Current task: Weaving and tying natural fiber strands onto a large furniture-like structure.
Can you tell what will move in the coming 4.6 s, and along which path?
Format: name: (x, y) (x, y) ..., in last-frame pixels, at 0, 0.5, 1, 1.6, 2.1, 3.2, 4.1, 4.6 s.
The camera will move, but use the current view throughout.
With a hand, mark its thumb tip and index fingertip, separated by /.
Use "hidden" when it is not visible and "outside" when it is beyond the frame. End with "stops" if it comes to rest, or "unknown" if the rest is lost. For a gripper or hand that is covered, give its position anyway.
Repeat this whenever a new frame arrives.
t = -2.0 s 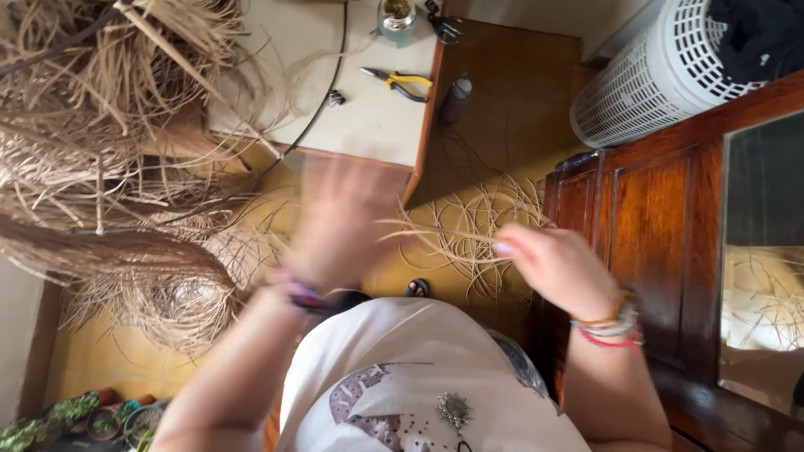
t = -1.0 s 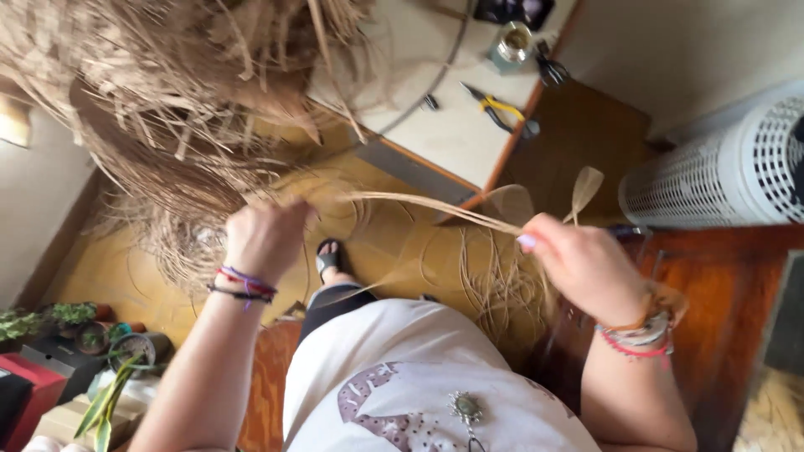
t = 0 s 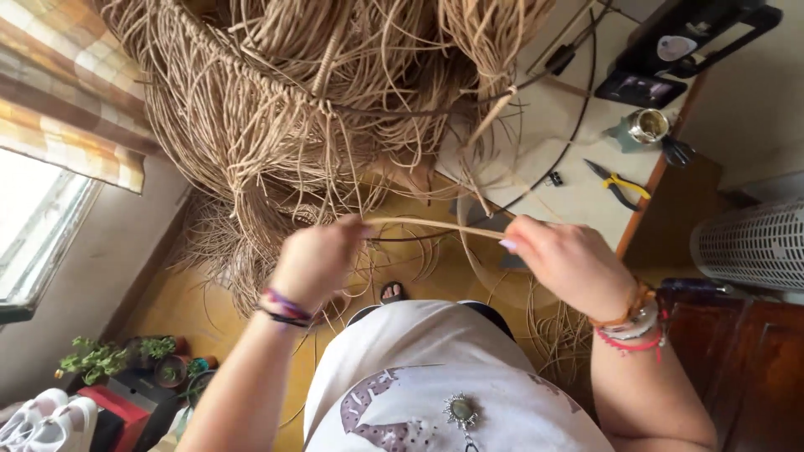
tan fiber strand: (433, 225) (453, 233) (494, 218) (483, 207) (494, 197) (502, 194) (504, 185) (492, 198)
left hand: (369, 238)/(366, 235) (415, 248)/(422, 230) (483, 231)/(475, 221) (437, 222)/(437, 215) (484, 241)/(472, 216) (519, 227)/(507, 226) (509, 204)/(509, 191) (488, 223)/(483, 229)
right hand: (510, 243)/(506, 243) (492, 237)/(488, 240) (515, 216)/(499, 212) (538, 190)/(537, 204) (544, 159)/(520, 166) (508, 204)/(492, 202) (510, 184)/(506, 195) (508, 188)/(501, 189)

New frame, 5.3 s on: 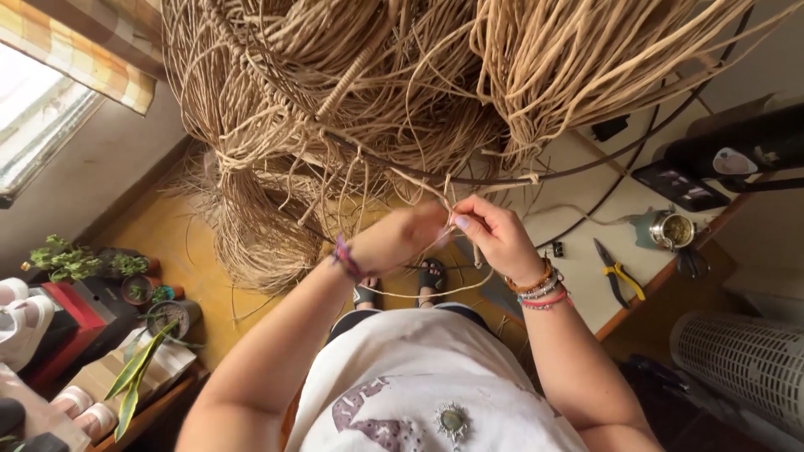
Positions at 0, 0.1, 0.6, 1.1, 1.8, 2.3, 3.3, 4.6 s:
tan fiber strand: (448, 223) (449, 225) (446, 230) (443, 230) (440, 232) (442, 230) (442, 218) (425, 217)
left hand: (440, 244)/(441, 243) (435, 241)/(433, 240) (414, 255)/(408, 258) (431, 254)/(422, 268) (437, 255)/(427, 275) (438, 262)/(431, 269) (440, 241)/(441, 258) (410, 241)/(416, 209)
right hand: (460, 217)/(452, 221) (461, 215)/(453, 220) (459, 220)/(452, 224) (456, 219)/(458, 214) (450, 226)/(460, 222) (450, 226)/(456, 227) (450, 220)/(455, 226) (440, 227)/(442, 228)

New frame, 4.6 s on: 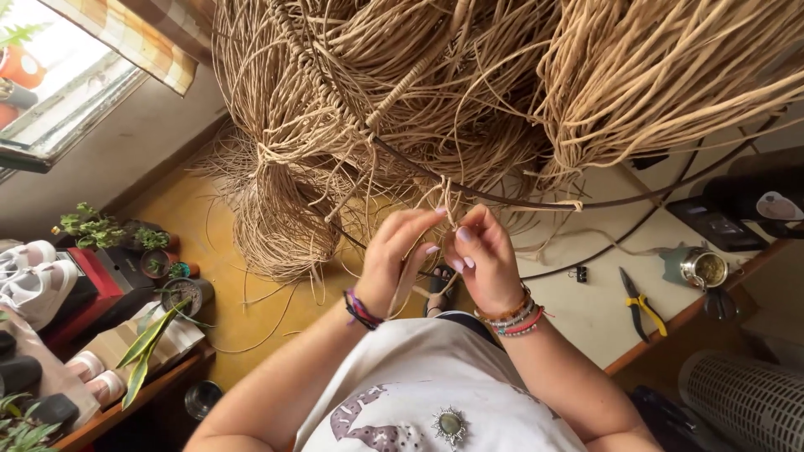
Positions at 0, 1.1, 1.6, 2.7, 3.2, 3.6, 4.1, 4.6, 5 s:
tan fiber strand: (448, 216) (445, 225) (446, 210) (435, 210) (369, 189) (368, 199) hidden hidden hidden
left hand: (432, 238)/(442, 208) (367, 85)/(387, 137) (399, 282)/(422, 283) (435, 226)/(452, 219) (366, 201)/(370, 199) (349, 223)/(345, 227) (467, 290)/(450, 284) outside outside
right hand: (461, 228)/(462, 230) (447, 252)/(435, 252) (442, 219)/(425, 227) (443, 199)/(446, 194) (406, 170)/(410, 169) (432, 184)/(429, 151) (479, 306)/(508, 267) outside outside

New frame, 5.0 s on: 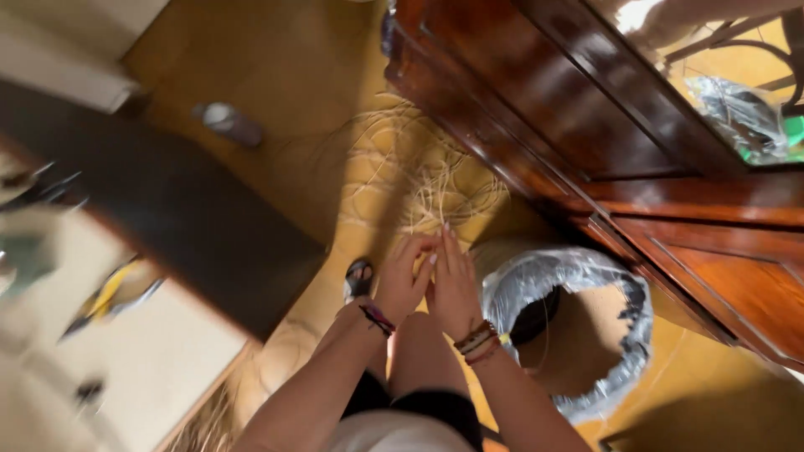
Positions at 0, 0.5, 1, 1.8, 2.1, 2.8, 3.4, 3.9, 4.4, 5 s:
tan fiber strand: hidden hidden (407, 213) (408, 261) (402, 317) (381, 346) (386, 365) (432, 366) (387, 360) (338, 362)
left hand: (432, 253)/(436, 237) (418, 191)/(423, 182) (416, 185)/(414, 191) (405, 309)/(412, 275) (382, 253)/(400, 246) (380, 355)/(397, 312) (373, 367)/(387, 307) (387, 388)/(388, 369) (365, 376)/(389, 387) (350, 373)/(380, 373)
right hand: (424, 275)/(436, 232) (416, 209)/(425, 183) (418, 211)/(423, 191) (443, 267)/(433, 256) (420, 350)/(420, 342) (391, 347)/(399, 331) (394, 378)/(412, 375) (420, 274)/(421, 302) (384, 305)/(340, 312) (371, 349)/(351, 340)

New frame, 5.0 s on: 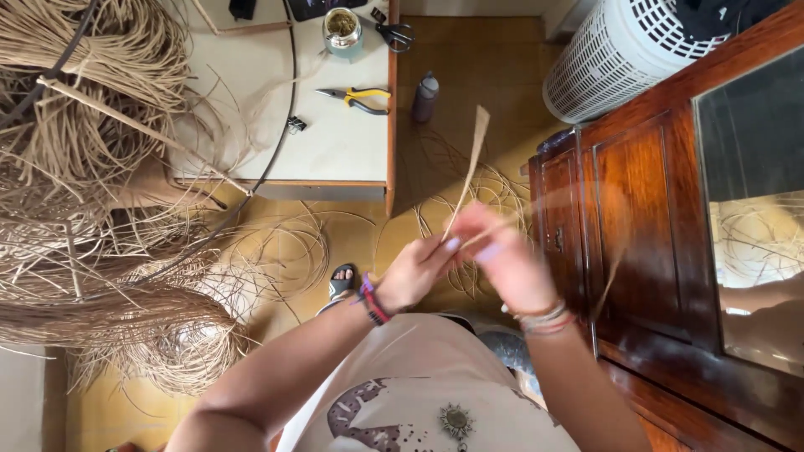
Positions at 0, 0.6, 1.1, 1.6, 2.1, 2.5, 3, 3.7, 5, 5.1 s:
tan fiber strand: (455, 232) (451, 223) (450, 270) (431, 238) (439, 241) (438, 201) (435, 227) (292, 214) (67, 257) (84, 289)
left hand: (456, 242)/(460, 264) (449, 223)/(466, 241) (425, 224)/(456, 208) (413, 206)/(446, 195) (440, 249)/(408, 259) (357, 211)/(369, 199) (387, 250)/(391, 223) (219, 282)/(215, 276) (67, 318)/outside (63, 320)/(47, 277)
right hand: (486, 238)/(469, 231) (453, 279)/(449, 275) (471, 211)/(452, 207) (456, 259)/(443, 271) (461, 252)/(457, 259) (497, 219)/(491, 220) (474, 220)/(463, 220) (388, 185)/(386, 191) (108, 283)/(120, 278) (103, 272)/(117, 270)

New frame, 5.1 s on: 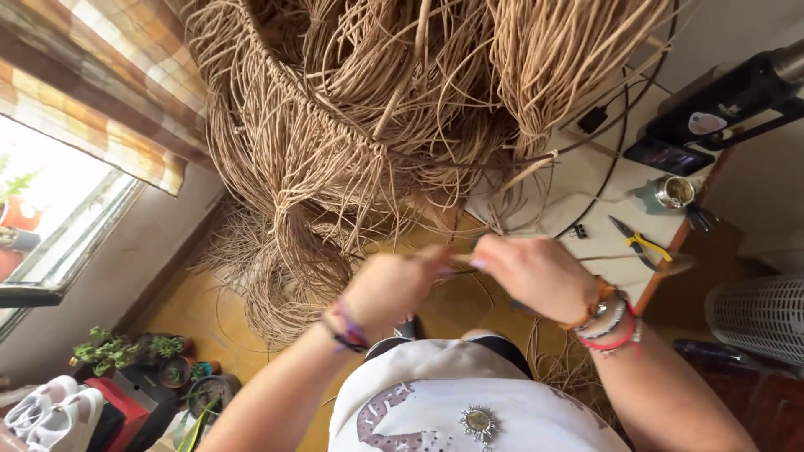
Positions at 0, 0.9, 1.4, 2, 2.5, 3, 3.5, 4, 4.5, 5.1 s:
tan fiber strand: (461, 259) (530, 250) (528, 231) (507, 202) (538, 223) (553, 208) (541, 219) (530, 220) (524, 224) (522, 231)
left hand: (440, 273)/(450, 233) (479, 258)/(488, 250) (509, 266)/(507, 240) (507, 218)/(504, 182) (538, 257)/(530, 255) (537, 189)/(536, 182) (547, 233)/(549, 217) (521, 226)/(517, 245) (518, 239)/(513, 251) (525, 265)/(523, 279)
right hand: (486, 258)/(479, 257) (572, 244)/(567, 253) (573, 203)/(553, 206) (522, 184)/(526, 188) (548, 225)/(531, 221) (557, 207)/(563, 197) (551, 227)/(544, 227) (543, 218)/(537, 223) (540, 219)/(536, 213) (535, 221)/(534, 220)

